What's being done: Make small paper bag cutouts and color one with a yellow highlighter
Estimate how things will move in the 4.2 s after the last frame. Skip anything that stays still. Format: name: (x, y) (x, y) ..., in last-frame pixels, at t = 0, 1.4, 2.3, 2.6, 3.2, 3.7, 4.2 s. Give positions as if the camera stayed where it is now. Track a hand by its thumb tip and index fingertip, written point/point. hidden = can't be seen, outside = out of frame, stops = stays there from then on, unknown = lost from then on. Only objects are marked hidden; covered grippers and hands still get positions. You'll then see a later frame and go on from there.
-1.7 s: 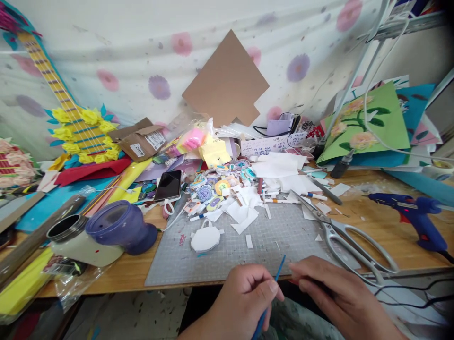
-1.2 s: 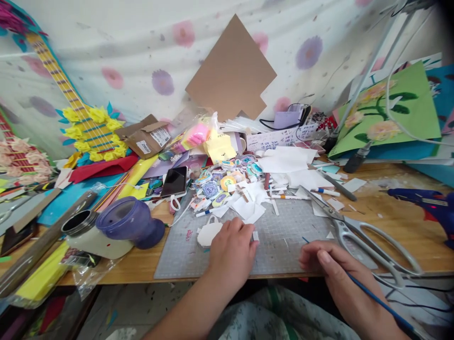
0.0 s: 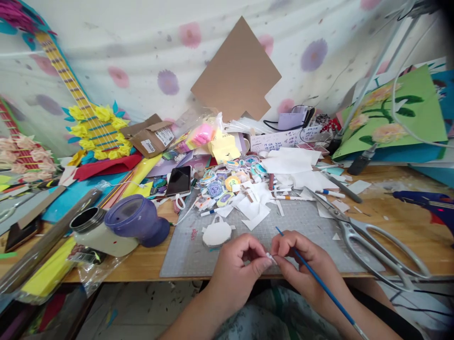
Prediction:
blue paintbrush: (321, 284) (314, 270) (309, 235) (309, 235) (309, 235) hidden hidden
white paper bag cutout: (216, 233) (219, 236) (241, 232) (242, 228) (233, 226) (237, 240) (229, 246)
small white paper strip: (270, 258) (268, 239) (268, 239) (268, 239) (268, 240) (256, 225) (256, 221)
left hand: (270, 259)/(265, 261) (216, 238)/(223, 220) (236, 228)/(231, 225) (238, 225)/(234, 215) (231, 224)/(229, 215) (236, 235)/(238, 227) (231, 239)/(240, 237)
right hand: (276, 253)/(284, 258) (287, 240)/(283, 237) (315, 215)/(301, 204) (370, 219)/(362, 215) (277, 239)/(267, 234) (263, 226)/(261, 229) (267, 223)/(256, 224)

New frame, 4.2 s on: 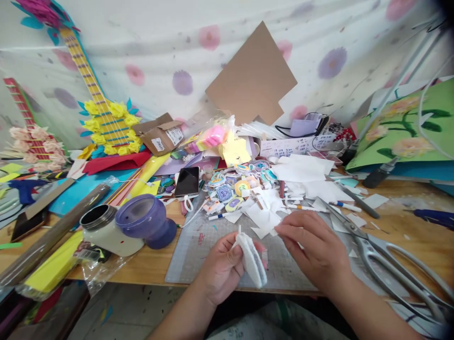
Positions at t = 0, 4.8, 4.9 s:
left hand: (247, 248)/(255, 246) (244, 238)/(253, 243) (244, 238)/(254, 244)

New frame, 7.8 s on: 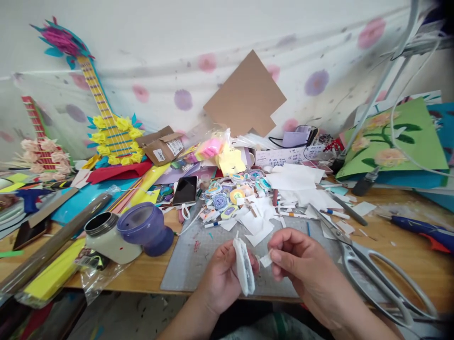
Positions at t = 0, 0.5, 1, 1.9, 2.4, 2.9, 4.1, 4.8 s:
blue paintbrush: (309, 230) (309, 230) (309, 230) (307, 268) (347, 253) (365, 251) (350, 251) (286, 235)
white paper bag cutout: (243, 265) (246, 262) (245, 263) (243, 254) (243, 254) (248, 259) (250, 260) (238, 254)
small white paper strip: (265, 261) (250, 239) (249, 250) (243, 235) (245, 234) (249, 240) (251, 240) (239, 233)
left hand: (237, 245)/(247, 257) (239, 248)/(247, 251) (237, 247)/(243, 247) (237, 250)/(240, 245) (238, 252)/(239, 247) (243, 255)/(240, 246) (245, 254)/(242, 247) (233, 244)/(233, 238)
right hand: (268, 251)/(271, 248) (250, 244)/(255, 243) (261, 239)/(261, 236) (315, 259)/(310, 269) (333, 245)/(319, 247) (331, 254)/(327, 245) (329, 244)/(320, 249) (270, 240)/(267, 247)

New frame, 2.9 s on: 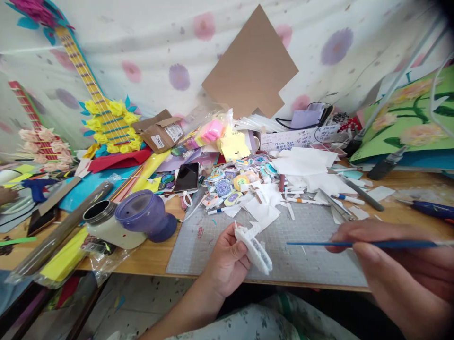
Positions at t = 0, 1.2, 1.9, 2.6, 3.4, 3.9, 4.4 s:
blue paintbrush: (397, 245) (385, 247) (296, 224) (281, 225) (295, 231) (280, 237) (372, 252)
white paper bag cutout: (254, 249) (256, 250) (242, 244) (223, 237) (236, 244) (240, 247) (236, 242)
small white paper strip: (255, 230) (256, 230) (243, 222) (222, 217) (230, 224) (235, 227) (227, 223)
small white paper strip: hidden hidden (263, 254) (263, 254) (257, 247) (255, 244) (247, 233)
left hand: (248, 245)/(244, 236) (250, 245)/(246, 236) (237, 234)/(237, 227) (217, 232)/(218, 224) (229, 238)/(233, 230) (235, 240)/(238, 232) (232, 244)/(226, 230)
right hand: (353, 247)/(347, 236) (356, 238)/(344, 244) (277, 229)/(275, 237) (269, 234)/(271, 240) (262, 239)/(268, 240) (252, 244)/(253, 243) (349, 233)/(309, 233)

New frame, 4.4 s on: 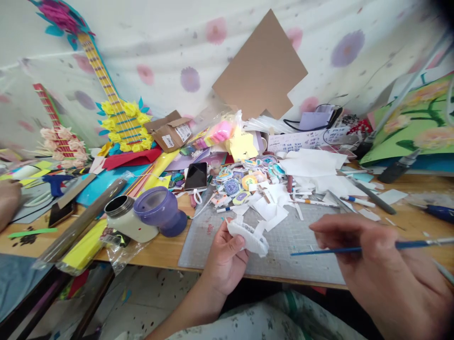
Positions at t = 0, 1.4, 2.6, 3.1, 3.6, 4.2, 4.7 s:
blue paintbrush: (387, 246) (353, 263) (316, 248) (311, 238) (305, 247) (312, 241) (365, 248)
white paper bag cutout: (248, 237) (246, 239) (262, 245) (265, 259) (266, 267) (272, 245) (261, 250)
small white paper strip: (240, 219) (241, 215) (252, 223) (242, 241) (243, 244) hidden hidden
small white paper strip: (260, 229) (261, 228) (272, 227) (264, 235) hidden hidden hidden
left hand: (245, 238)/(238, 226) (245, 235)/(237, 227) (262, 237)/(253, 235) (264, 249)/(254, 251) (265, 257)/(254, 257) (266, 245)/(257, 247) (257, 237)/(255, 227)
right hand: (363, 229)/(322, 229) (303, 234)/(291, 230) (274, 236)/(292, 236) (274, 235)/(286, 234) (268, 238)/(283, 242) (280, 230)/(292, 234) (365, 235)/(341, 234)

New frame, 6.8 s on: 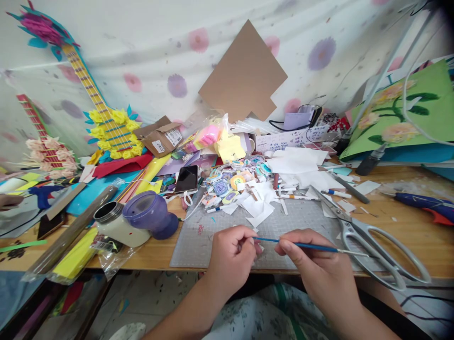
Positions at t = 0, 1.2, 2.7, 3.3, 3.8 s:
blue paintbrush: (312, 246) (309, 254) (305, 251) (305, 250) (304, 272)
left hand: (253, 240)/(261, 249) (249, 245)/(255, 254) (248, 246)/(252, 252) (253, 242)/(255, 248) (248, 246)/(251, 252)
right hand: (281, 242)/(280, 248) (279, 248)/(275, 251) (274, 246)/(273, 249) (275, 244)/(273, 245) (276, 260)/(265, 262)

